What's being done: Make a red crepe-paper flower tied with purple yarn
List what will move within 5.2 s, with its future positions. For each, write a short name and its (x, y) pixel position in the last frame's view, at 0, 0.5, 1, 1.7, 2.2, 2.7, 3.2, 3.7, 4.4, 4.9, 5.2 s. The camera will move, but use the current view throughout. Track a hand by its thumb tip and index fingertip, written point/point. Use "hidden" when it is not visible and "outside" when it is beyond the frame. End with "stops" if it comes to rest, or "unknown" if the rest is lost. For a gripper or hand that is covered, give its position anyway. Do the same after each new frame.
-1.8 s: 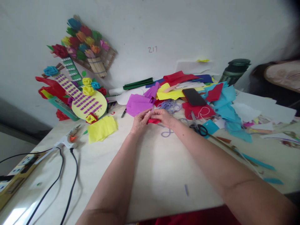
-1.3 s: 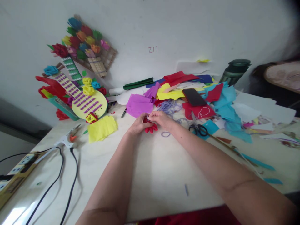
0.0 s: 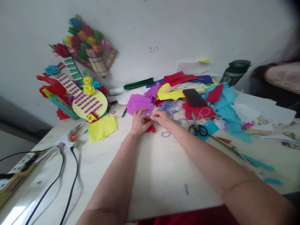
red pleated crepe-paper flower: (150, 128) (150, 127) (149, 127) (149, 126) (150, 125) (151, 125) (151, 126) (151, 126) (149, 125) (145, 121) (147, 123)
left hand: (152, 121)/(149, 121) (150, 122)/(150, 122) (150, 121)/(150, 122) (150, 120)/(148, 123) (150, 120)/(149, 123) (150, 120)/(149, 122) (149, 121)/(149, 122) (149, 121)/(149, 121) (149, 120)/(148, 121) (145, 115)/(143, 116) (144, 114)/(143, 116)

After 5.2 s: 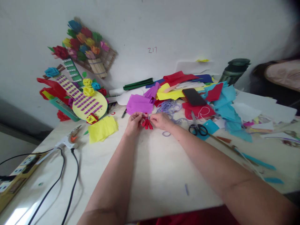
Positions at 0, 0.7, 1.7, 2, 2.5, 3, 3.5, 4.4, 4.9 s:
red pleated crepe-paper flower: (147, 123) (151, 126) (155, 130) (154, 128) (152, 126) (149, 127) (150, 125) (147, 128) (149, 129)
purple yarn: (169, 109) (170, 109) (169, 109) (164, 116) (170, 108) (170, 110) stops
left hand: (144, 114)/(143, 116) (150, 117)/(146, 113) (157, 121)/(154, 122) (153, 115)/(151, 120) (148, 113)/(147, 117) (145, 112)/(145, 115) (146, 113)/(145, 116) (143, 112)/(142, 112) (144, 112)/(142, 112)
right hand: (151, 120)/(152, 123) (154, 108)/(156, 114) (156, 105)/(156, 108) (156, 106)/(155, 105) (151, 120)/(150, 120) (148, 121)/(149, 121) (148, 119)/(150, 119) (147, 120)/(149, 119) (146, 122)/(147, 121)

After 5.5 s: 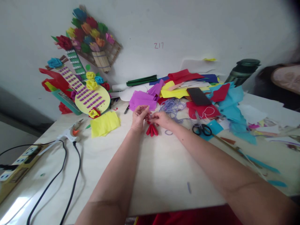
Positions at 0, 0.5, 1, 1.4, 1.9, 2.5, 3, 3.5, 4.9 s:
red pleated crepe-paper flower: (151, 128) (154, 123) (157, 123) stops
left hand: (149, 109)/(147, 108) (152, 119)/(152, 115) (152, 121)/(153, 114) (155, 120)/(154, 114) (152, 118)/(152, 111) (155, 118)/(154, 120) (154, 117)/(151, 120) (153, 118)/(151, 120) (155, 120)/(153, 120)
right hand: (148, 120)/(151, 121) (152, 115)/(154, 115) (153, 114)/(155, 115) (153, 116)/(155, 117) (153, 115)/(155, 116) (153, 114)/(155, 115) (154, 119)/(156, 116) (155, 117)/(151, 117) (155, 117)/(152, 117)

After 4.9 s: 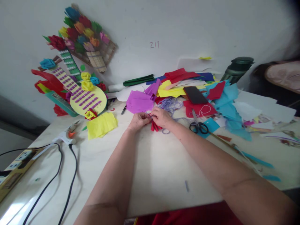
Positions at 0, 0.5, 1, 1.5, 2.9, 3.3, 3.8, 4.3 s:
red pleated crepe-paper flower: (155, 125) (154, 125) (153, 125) (152, 125) (151, 119) (154, 124) (152, 124) (150, 118)
left hand: (152, 120)/(150, 120) (150, 120)/(149, 120) (150, 120)/(149, 120) (151, 118)/(149, 119) (146, 115)/(141, 118) (145, 117)/(145, 119) (144, 107)/(142, 115) (144, 106)/(142, 107)
right hand: (153, 116)/(150, 117) (153, 117)/(150, 119) (153, 118)/(153, 120) (152, 118)/(152, 119) (152, 113)/(153, 116) (150, 117)/(153, 119) (147, 118)/(150, 118) (149, 111)/(152, 113)

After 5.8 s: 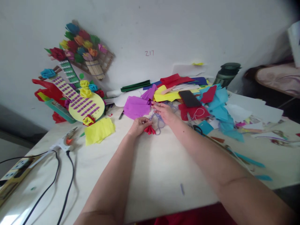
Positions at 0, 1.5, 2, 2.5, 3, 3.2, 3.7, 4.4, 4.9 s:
red pleated crepe-paper flower: (150, 129) (143, 120) (141, 121) (139, 118) (136, 115) (139, 114) (136, 111) (139, 115) (139, 118)
purple yarn: (162, 114) (169, 112) (169, 113) (161, 114) (153, 115) (158, 112) (166, 113) stops
black-handled scissors: (193, 126) (192, 127) (198, 108) (172, 105) (162, 110) (163, 115) (155, 125) (161, 120) (155, 127)
left hand: (153, 122)/(150, 124) (142, 118)/(138, 122) (140, 119)/(136, 123) unknown
right hand: (153, 106)/(156, 107) (190, 129)/(189, 123) (203, 113)/(202, 109) (168, 108)/(171, 107) (165, 104)/(159, 113) (161, 109)/(160, 115) (154, 122)/(152, 126) (163, 115)/(157, 127) (155, 122)/(153, 130)

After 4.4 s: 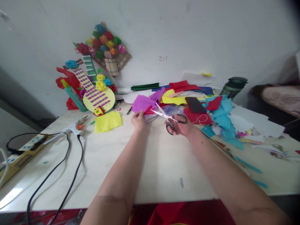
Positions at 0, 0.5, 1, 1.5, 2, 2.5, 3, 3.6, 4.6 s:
red pleated crepe-paper flower: (147, 112) (147, 115) (149, 114) (149, 112) (152, 112) (156, 119) hidden hidden (155, 113)
black-handled scissors: (168, 118) (162, 123) (160, 125) (159, 124) (160, 123) (160, 122) (161, 120) (162, 120) (191, 110)
left hand: (143, 110)/(142, 113) (147, 110)/(145, 113) (146, 111)/(144, 114) (147, 111)/(144, 114) (150, 110)/(147, 113) (153, 112)/(151, 114) (154, 112)/(152, 114) (155, 113)/(153, 115) (150, 112)/(150, 114)
right hand: (170, 114)/(163, 124) (163, 119)/(159, 127) (160, 122)/(158, 128) (157, 123)/(156, 127) (158, 120)/(156, 126) (160, 116)/(159, 124) (161, 115)/(161, 123) (161, 115)/(161, 123) (189, 109)/(186, 109)

